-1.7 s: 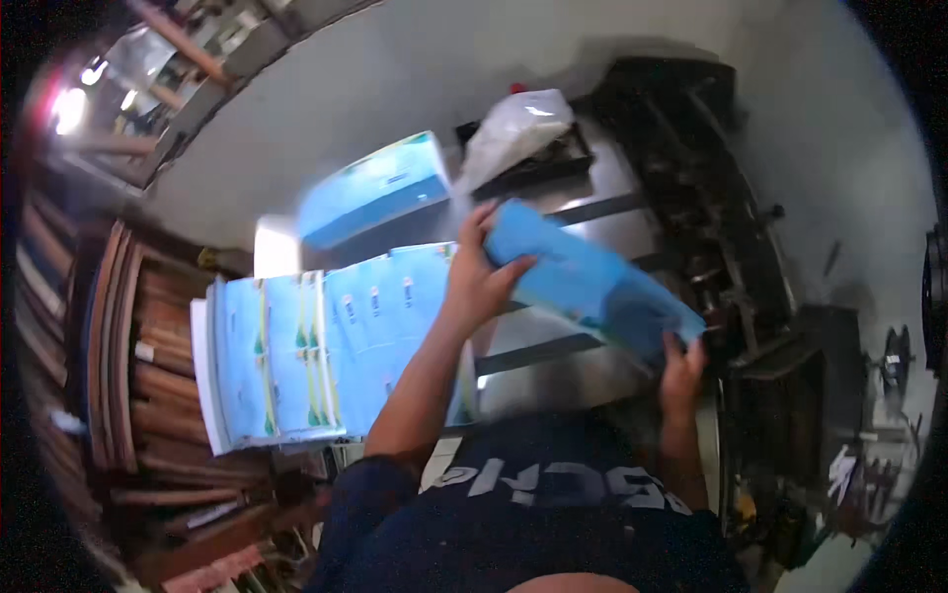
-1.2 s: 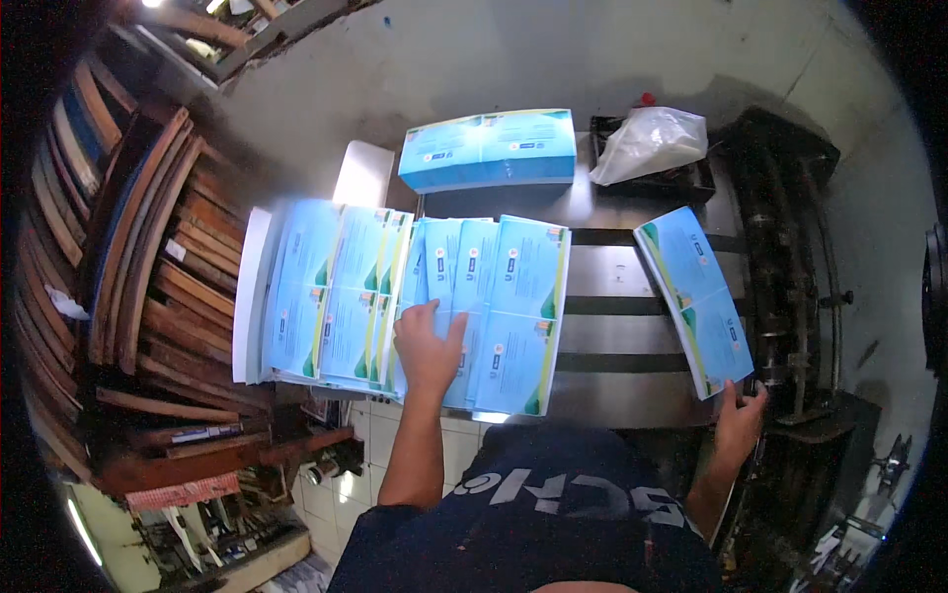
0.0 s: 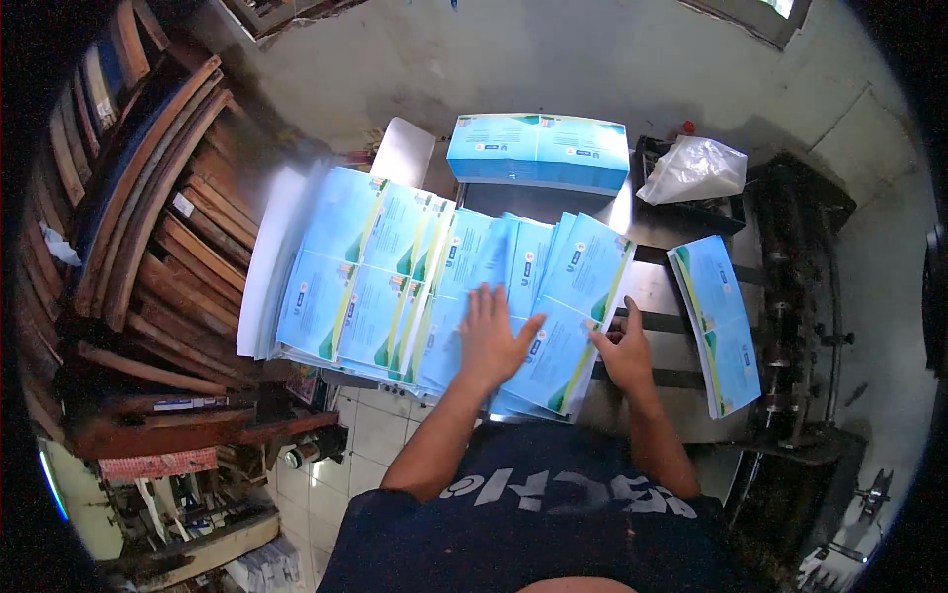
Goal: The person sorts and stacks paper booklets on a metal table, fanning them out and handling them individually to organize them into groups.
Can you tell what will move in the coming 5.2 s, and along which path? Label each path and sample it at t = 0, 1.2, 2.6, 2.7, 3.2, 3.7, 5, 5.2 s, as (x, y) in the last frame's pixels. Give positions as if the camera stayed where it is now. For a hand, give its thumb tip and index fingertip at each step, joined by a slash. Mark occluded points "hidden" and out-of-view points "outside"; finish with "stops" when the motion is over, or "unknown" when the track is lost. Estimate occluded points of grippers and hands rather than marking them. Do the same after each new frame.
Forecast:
thick stack of blue booklets: (555, 316) (574, 314) (593, 319) (592, 318) (597, 314) (615, 316) (610, 327) (606, 328)
bunch of blue booklets: hidden (480, 277) (515, 290) (510, 294) (514, 211) (580, 255) (616, 331) (614, 329)
left hand: (533, 318)/(492, 290) (530, 322)/(501, 300) (518, 283)/(488, 258) (509, 280)/(480, 267) (484, 204)/(467, 216) (545, 217)/(533, 236) (513, 295)/(481, 263) (507, 292)/(473, 259)
right hand: (594, 335)/(628, 300) (592, 348)/(619, 310) (626, 332)/(655, 302) (625, 334)/(653, 303) (623, 338)/(648, 306) (669, 316)/(640, 309) (634, 329)/(645, 305) (631, 331)/(643, 306)

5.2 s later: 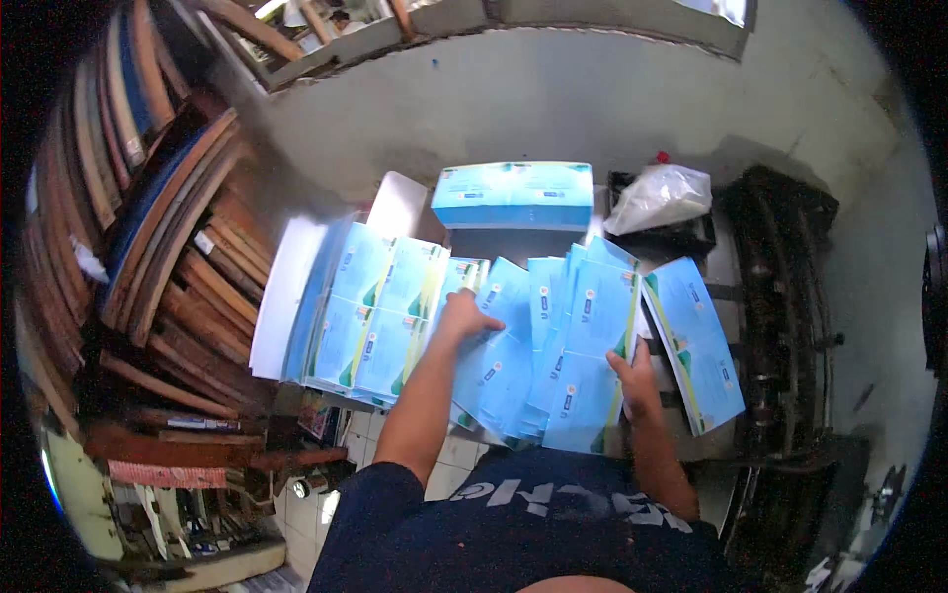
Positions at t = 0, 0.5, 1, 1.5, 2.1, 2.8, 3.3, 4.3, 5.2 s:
thick stack of blue booklets: (582, 353) (575, 349) (565, 342) (560, 338) (537, 327) (590, 433) (570, 419) (571, 423) (592, 447)
bunch of blue booklets: (493, 341) (467, 248) (573, 339) hidden hidden hidden hidden hidden hidden
blue booklet: hidden hidden hidden hidden hidden hidden hidden (571, 380) (562, 235)
left hand: (497, 326)/(467, 297) (454, 221)/(446, 202) (532, 330)/(500, 319) (553, 313)/(557, 332) (526, 352)/(515, 325) (540, 458)/(583, 397) (422, 362)/(474, 343) (464, 394)/(485, 391) (462, 375)/(492, 381)
right hand: (610, 357)/(624, 334) (612, 356)/(624, 331) (595, 363)/(623, 327) (571, 358)/(603, 316) (582, 372)/(585, 307) (708, 408)/(660, 374) (706, 418)/(666, 378) (622, 404)/(625, 390) (672, 248)/(670, 241)

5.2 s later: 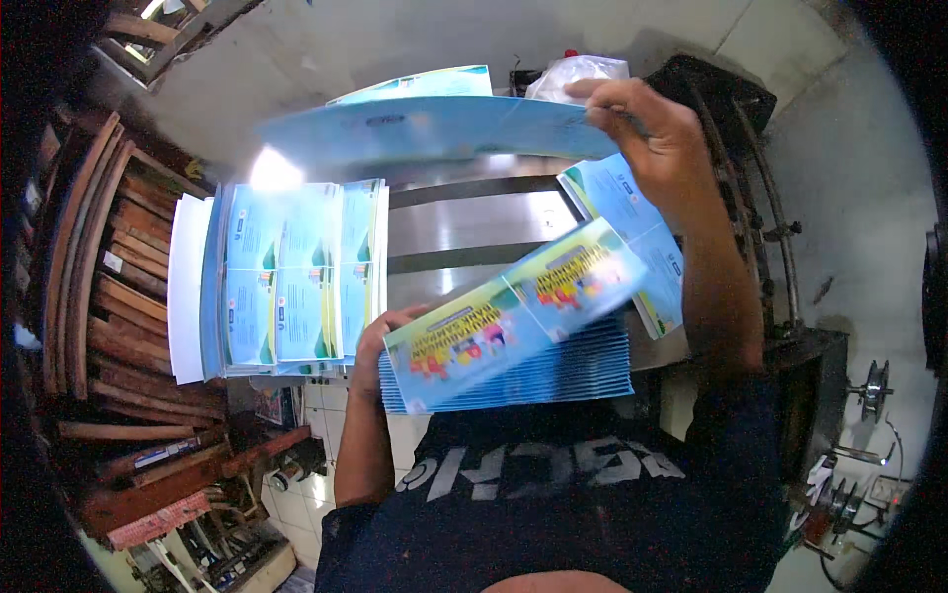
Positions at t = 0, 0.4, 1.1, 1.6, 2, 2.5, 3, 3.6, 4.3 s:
thick stack of blue booklets: (541, 371) (506, 318) (508, 360) (508, 363) (508, 354) (496, 318) (495, 339) (483, 281) (489, 287)
blue booklet: (444, 130) (500, 308) hidden hidden hidden hidden hidden hidden hidden
booklet with yellow title: (514, 311) (524, 375) (492, 213) hidden hidden hidden hidden hidden hidden
left hand: (376, 322)/(412, 321) (391, 311)/(414, 296) (395, 332)/(429, 339) (355, 330)/(413, 341) (340, 356)/(381, 315) (336, 331)/(383, 307) (431, 394)/(381, 333) (419, 359)/(400, 338) (420, 361)/(404, 343)
right hand: (585, 123)/(582, 116) (544, 340)/(532, 295) (570, 218)/(552, 181) (609, 288)/(589, 289) (672, 339)/(616, 283) (645, 291)/(604, 264) (587, 354)/(605, 294) (587, 309)/(622, 254) (541, 339)/(539, 312)

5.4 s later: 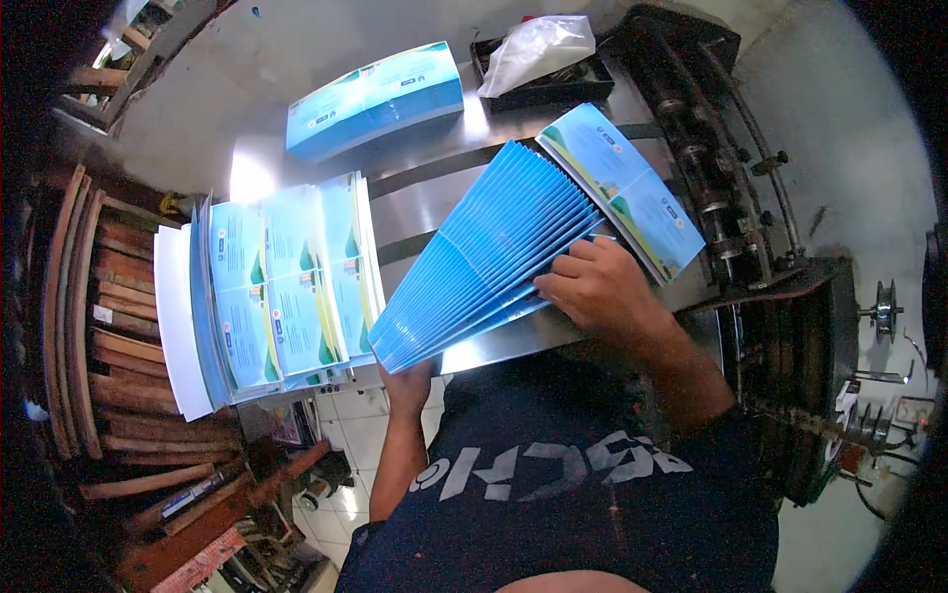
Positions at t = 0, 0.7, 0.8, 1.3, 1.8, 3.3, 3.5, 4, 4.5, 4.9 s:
blue booklet: hidden hidden hidden (518, 303) (633, 175) (635, 161) stops
left hand: (429, 347)/(414, 332) (430, 344)/(403, 325) (429, 346)/(402, 327) (435, 346)/(403, 324) (448, 352)/(413, 327) (437, 340)/(419, 324) (437, 340)/(420, 325) (429, 338)/(420, 334) stops
right hand: (552, 296)/(548, 282) (548, 305)/(547, 288) (549, 304)/(548, 286) (562, 301)/(556, 288) (674, 189)/(678, 165) (561, 293)/(555, 282) (555, 289)/(550, 278) (553, 294)/(558, 285) (538, 299)/(551, 286) (541, 288)/(539, 263)

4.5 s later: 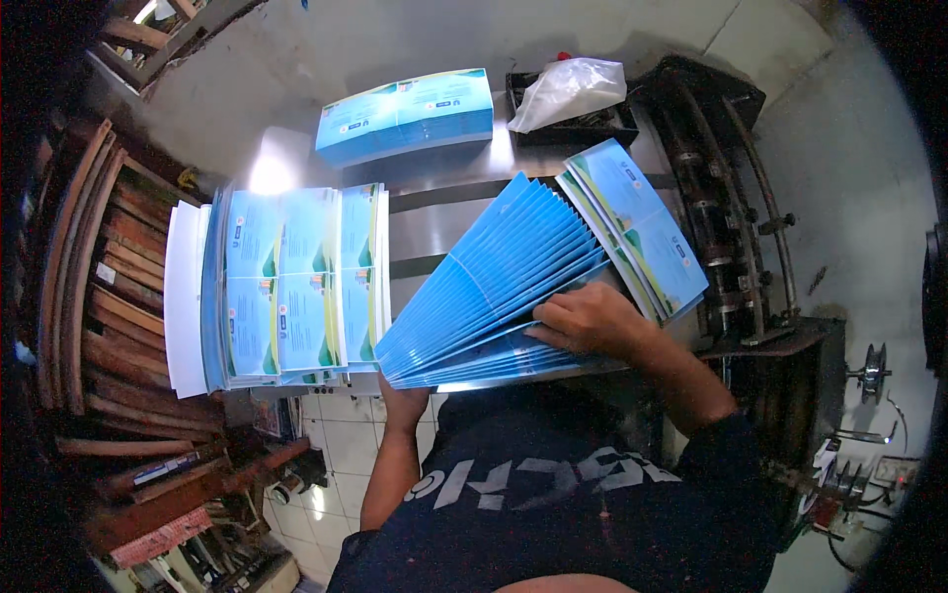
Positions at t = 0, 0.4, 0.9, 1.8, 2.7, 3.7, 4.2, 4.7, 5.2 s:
blue booklet: hidden hidden (521, 305) (637, 220) (631, 222) (631, 222) (631, 222) hidden hidden
blue booklet: hidden hidden hidden hidden hidden hidden (508, 316) (626, 194) (605, 204)
left hand: (429, 357)/(420, 347) (426, 356)/(418, 349) (439, 366)/(417, 346) (445, 363)/(422, 344) (441, 362)/(425, 346) (442, 364)/(423, 346) (441, 362)/(422, 344) (441, 364)/(419, 346) (426, 362)/(401, 340)
right hand: (538, 333)/(552, 322) (543, 323)/(545, 299) (608, 279)/(608, 271) (669, 229)/(677, 208) (560, 307)/(553, 285) (558, 305)/(559, 295) (559, 320)/(552, 310) (671, 228)/(674, 200) (637, 246)/(656, 194)

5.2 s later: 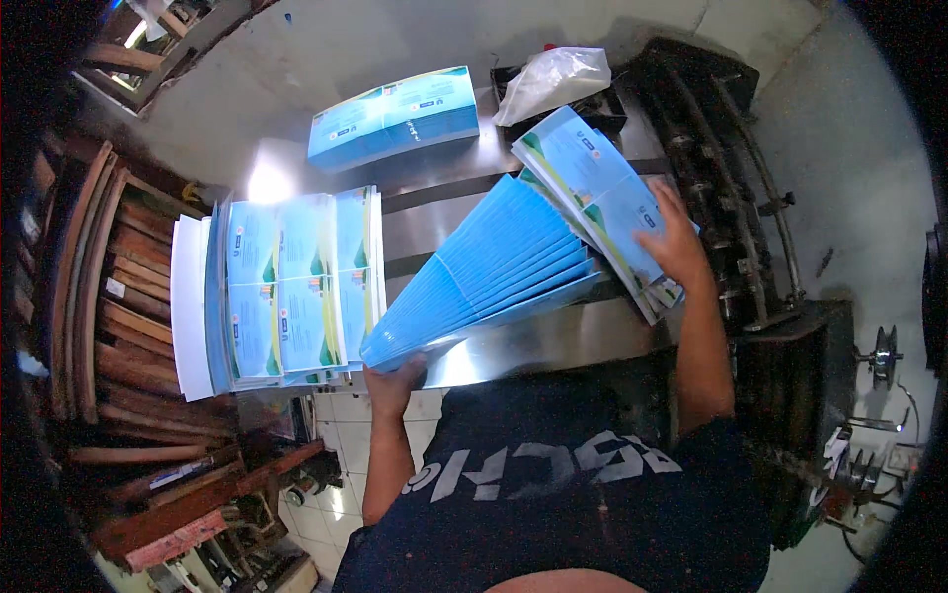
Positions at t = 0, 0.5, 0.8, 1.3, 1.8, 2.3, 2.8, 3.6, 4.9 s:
thick stack of blue booklets: (481, 271) (462, 290) (485, 326) (488, 338) (497, 346) (469, 338) (478, 338) (520, 423) outside
left hand: (425, 357)/(401, 336) (409, 360)/(386, 335) (428, 373)/(367, 324) (425, 365)/(385, 334) (437, 326)/(415, 324) (434, 343)/(403, 326) (430, 346)/(414, 322) (415, 346)/(411, 308) (548, 574)/(549, 558)
right hand: (633, 234)/(651, 180) (539, 293)/(550, 207) (566, 339)/(593, 259) (574, 343)/(583, 306) (482, 363)/(499, 239) (541, 344)/(523, 296) (561, 354)/(550, 310) (584, 509)/(631, 464) outside

